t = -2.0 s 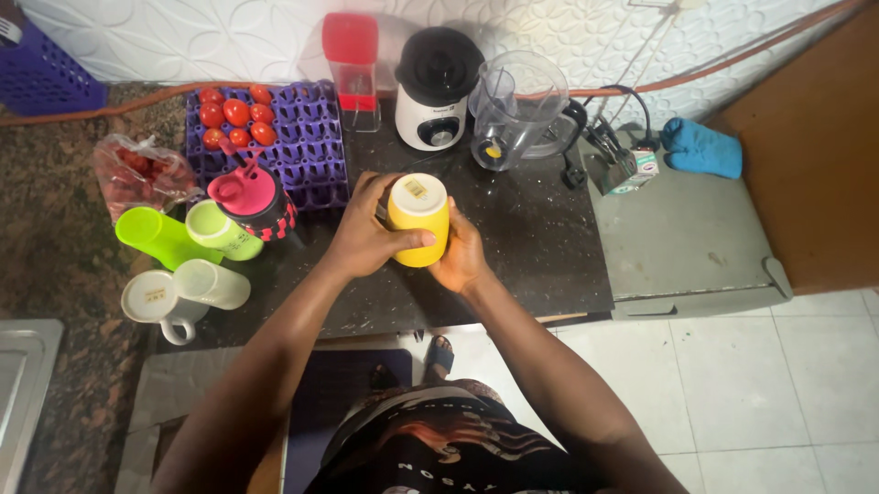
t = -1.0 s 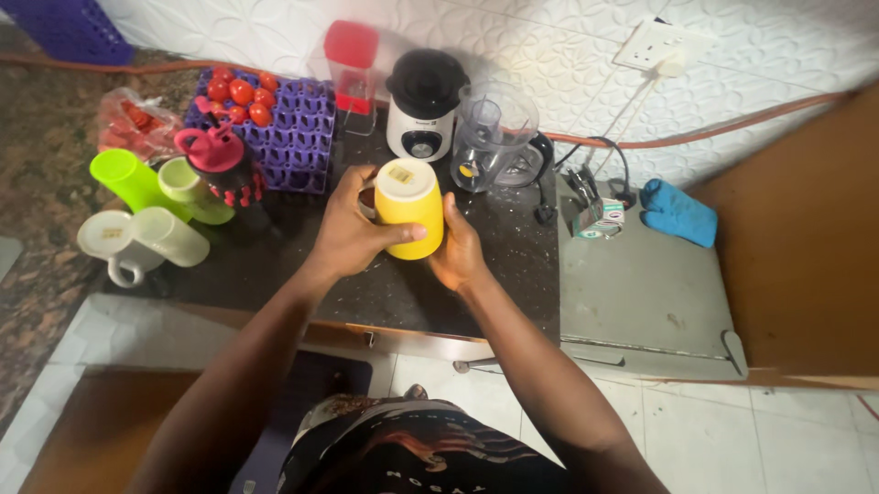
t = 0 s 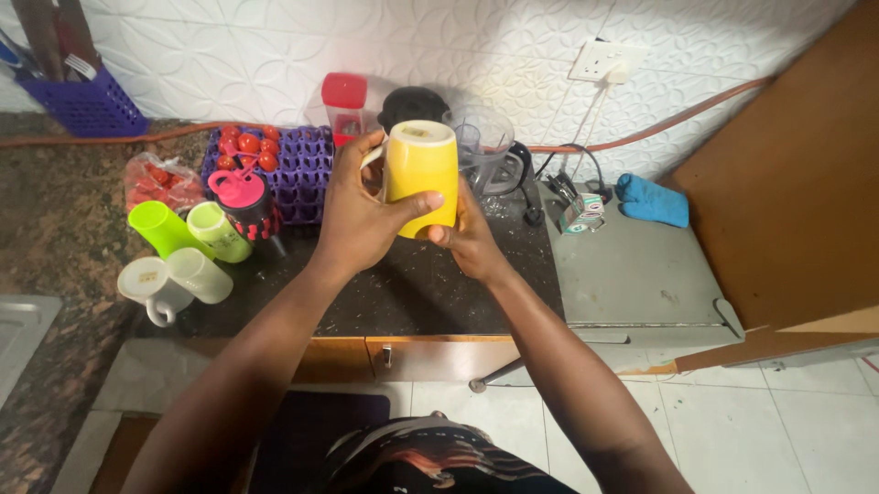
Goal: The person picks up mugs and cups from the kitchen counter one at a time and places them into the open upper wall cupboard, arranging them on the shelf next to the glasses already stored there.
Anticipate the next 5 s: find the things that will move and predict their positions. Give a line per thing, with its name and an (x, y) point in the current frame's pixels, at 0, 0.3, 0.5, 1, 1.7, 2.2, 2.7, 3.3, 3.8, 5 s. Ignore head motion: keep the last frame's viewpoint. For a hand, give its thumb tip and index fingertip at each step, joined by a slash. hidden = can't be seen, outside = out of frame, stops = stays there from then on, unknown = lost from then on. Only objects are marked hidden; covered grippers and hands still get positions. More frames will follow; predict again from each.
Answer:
yellow mug: (420, 177) (435, 157) (443, 142) (476, 91) (448, 27) outside outside outside outside outside
left hand: (434, 198)/(381, 135) (446, 187)/(384, 113) (449, 177)/(387, 107) (478, 137)/(411, 48) (443, 84)/outside outside outside outside unknown
right hand: (433, 229)/(432, 164) (437, 210)/(440, 141) (450, 193)/(449, 124) (489, 150)/(480, 72) (462, 100)/(457, 10) (507, 19)/outside outside outside outside outside

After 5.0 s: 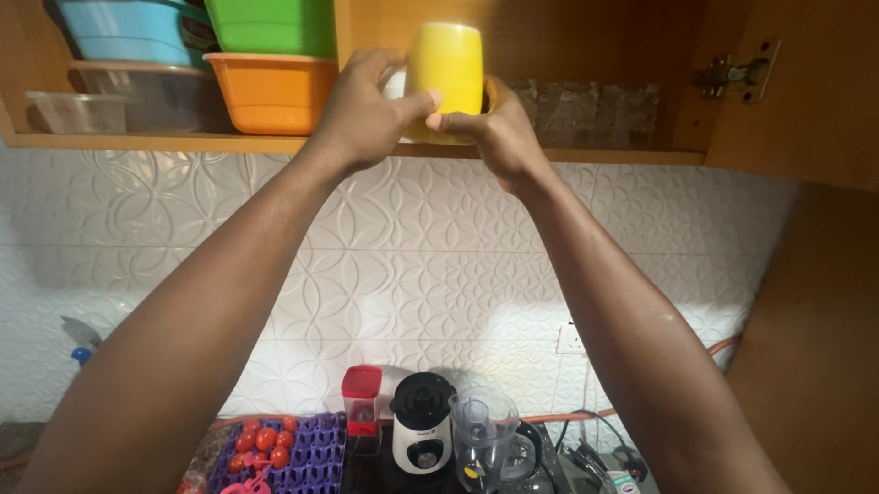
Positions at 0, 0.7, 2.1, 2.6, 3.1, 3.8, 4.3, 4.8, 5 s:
yellow mug: (446, 77) (436, 81) (415, 95) (410, 94) (413, 93) (414, 94) (414, 101) stops
yellow mug: (470, 92) (470, 92) (457, 97) stops
left hand: (432, 98)/(406, 57) (432, 101)/(412, 72) (428, 117)/(396, 49) (413, 108)/(382, 43) (417, 121)/(386, 67) (411, 122)/(394, 70) (394, 113)/(401, 72) (406, 116)/(402, 73) (405, 115)/(404, 72)
right hand: (435, 120)/(450, 84) (427, 124)/(430, 96) (462, 97)/(462, 65) (426, 122)/(422, 100) (438, 120)/(421, 102) (433, 133)/(421, 108) (457, 111)/(448, 88) stops

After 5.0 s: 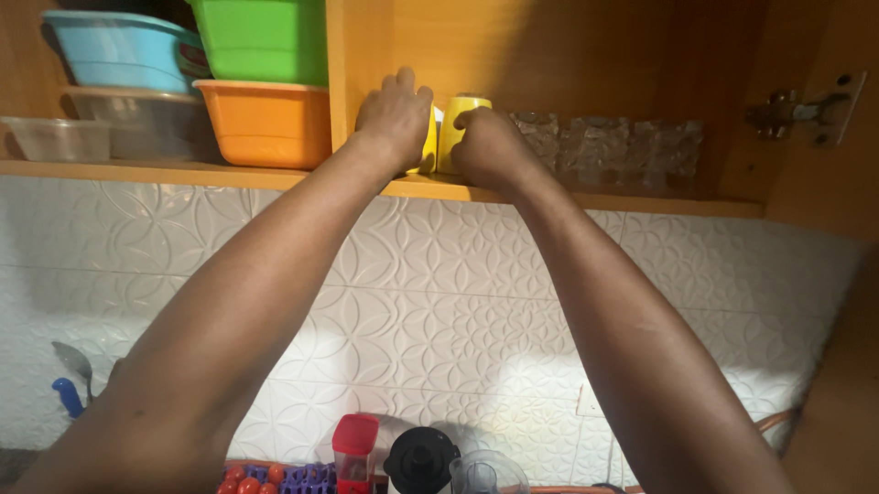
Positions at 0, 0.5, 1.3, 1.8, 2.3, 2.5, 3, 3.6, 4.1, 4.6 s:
left hand: (414, 150)/(416, 106) (418, 157)/(424, 123) (411, 153)/(418, 111) (405, 149)/(419, 118) (388, 144)/(400, 132) (397, 136)/(407, 122) (406, 134)/(410, 115) (350, 183)/(345, 165) (305, 198)/(309, 178) (210, 240)/(218, 224)
right hand: (466, 151)/(458, 121) (442, 166)/(450, 130) (450, 157)/(456, 146) (444, 167)/(453, 136) (458, 136)/(451, 110) (452, 128)/(450, 103) (441, 134)/(442, 117) (391, 181)/(398, 156) (330, 203)/(336, 176) (238, 249)/(239, 222)

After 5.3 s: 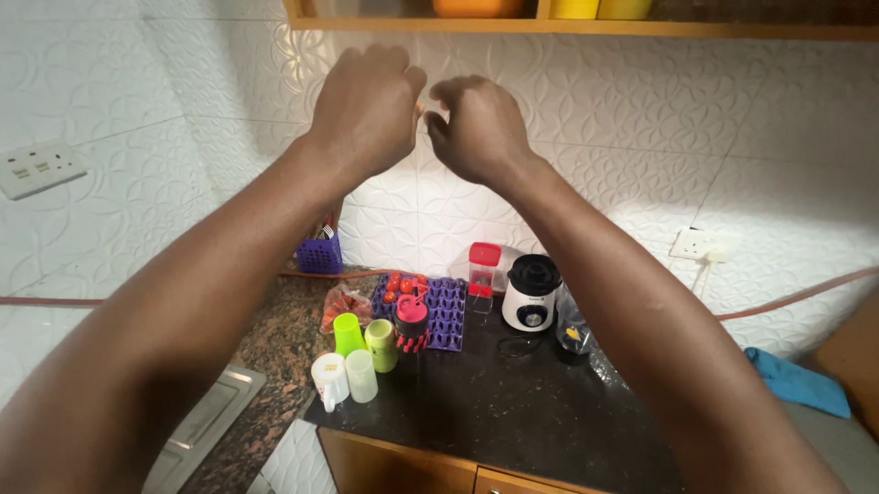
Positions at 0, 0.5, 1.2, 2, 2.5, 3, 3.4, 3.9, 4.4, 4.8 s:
left hand: (420, 110)/(414, 94) (376, 145)/(373, 134) (351, 185)/(344, 171) (364, 224)/(355, 209) (355, 260)/(345, 235) (333, 283)/(328, 261) (335, 293)/(332, 272) (328, 303)/(323, 287) (306, 319)/(306, 302) (304, 363)/(310, 339)
right hand: (436, 118)/(438, 96) (391, 152)/(391, 136) (369, 194)/(373, 176) (378, 226)/(381, 208) (373, 260)/(371, 242) (358, 281)/(358, 262) (356, 295)/(357, 279) (348, 311)/(347, 294) (328, 323)/(330, 308) (333, 372)/(336, 362)

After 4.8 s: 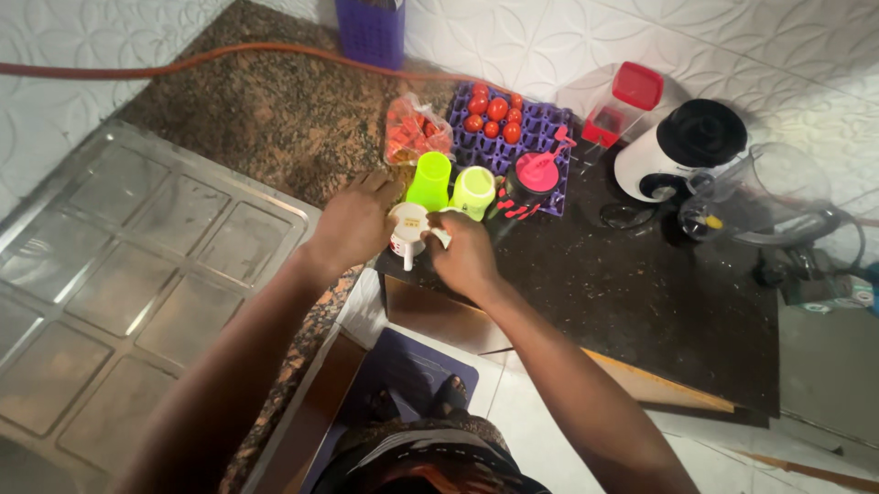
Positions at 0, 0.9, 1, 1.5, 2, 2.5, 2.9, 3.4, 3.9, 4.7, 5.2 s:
white ceramic mug with red print: (408, 229) (406, 230) (406, 231) (405, 235) (398, 245) (403, 246) (416, 250) (436, 260) (484, 275) (567, 285) (652, 279)
left hand: (391, 220)/(398, 188) (410, 253)/(390, 188) (411, 252)/(393, 189) (412, 253)/(399, 200) (409, 270)/(392, 214) (410, 277)/(392, 216) (414, 283)/(409, 222) (439, 300)/(431, 229) (491, 320)/(484, 243) (551, 327)/(560, 239) (620, 308)/(624, 234)
right hand: (426, 234)/(429, 221) (397, 277)/(426, 237) (396, 278)/(428, 234) (394, 284)/(429, 238) (423, 263)/(432, 243) (408, 278)/(428, 231) (416, 282)/(437, 232) (432, 297)/(458, 244) (478, 315)/(507, 254) (544, 327)/(575, 262) (625, 325)/(661, 256)

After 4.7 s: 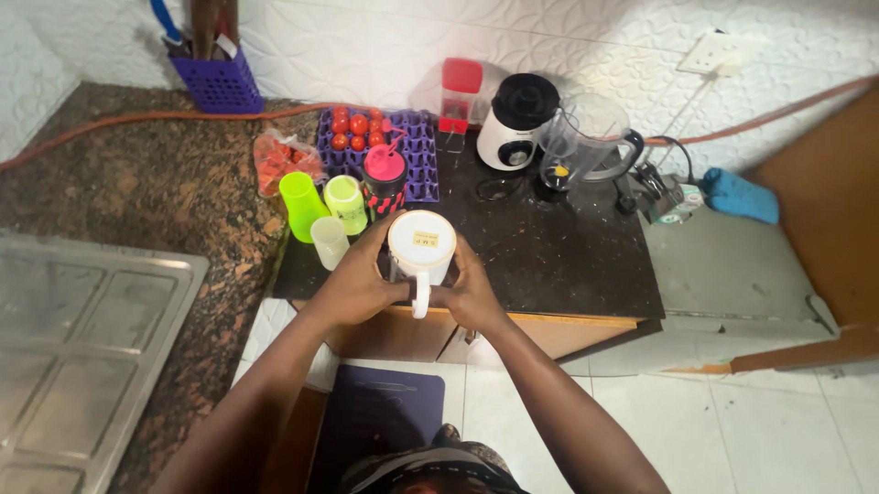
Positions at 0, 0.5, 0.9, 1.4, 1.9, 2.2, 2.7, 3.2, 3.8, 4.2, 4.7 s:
white ceramic mug with red print: (422, 248) (481, 221) (525, 199) (556, 161) (597, 137) (652, 116) (726, 37) outside outside outside outside
left hand: (417, 289)/(402, 211) (461, 251)/(449, 190) (511, 237)/(495, 172) (570, 217)/(529, 124) (584, 146)/(591, 101) (654, 121)/(649, 65) (710, 80)/(678, 7) (726, 34)/outside outside outside outside
right hand: (414, 291)/(428, 228) (469, 264)/(485, 200) (517, 245)/(525, 183) (537, 201)/(567, 135) (623, 184)/(626, 84) (676, 158)/(667, 53) (747, 88)/outside (764, 34)/outside outside outside outside

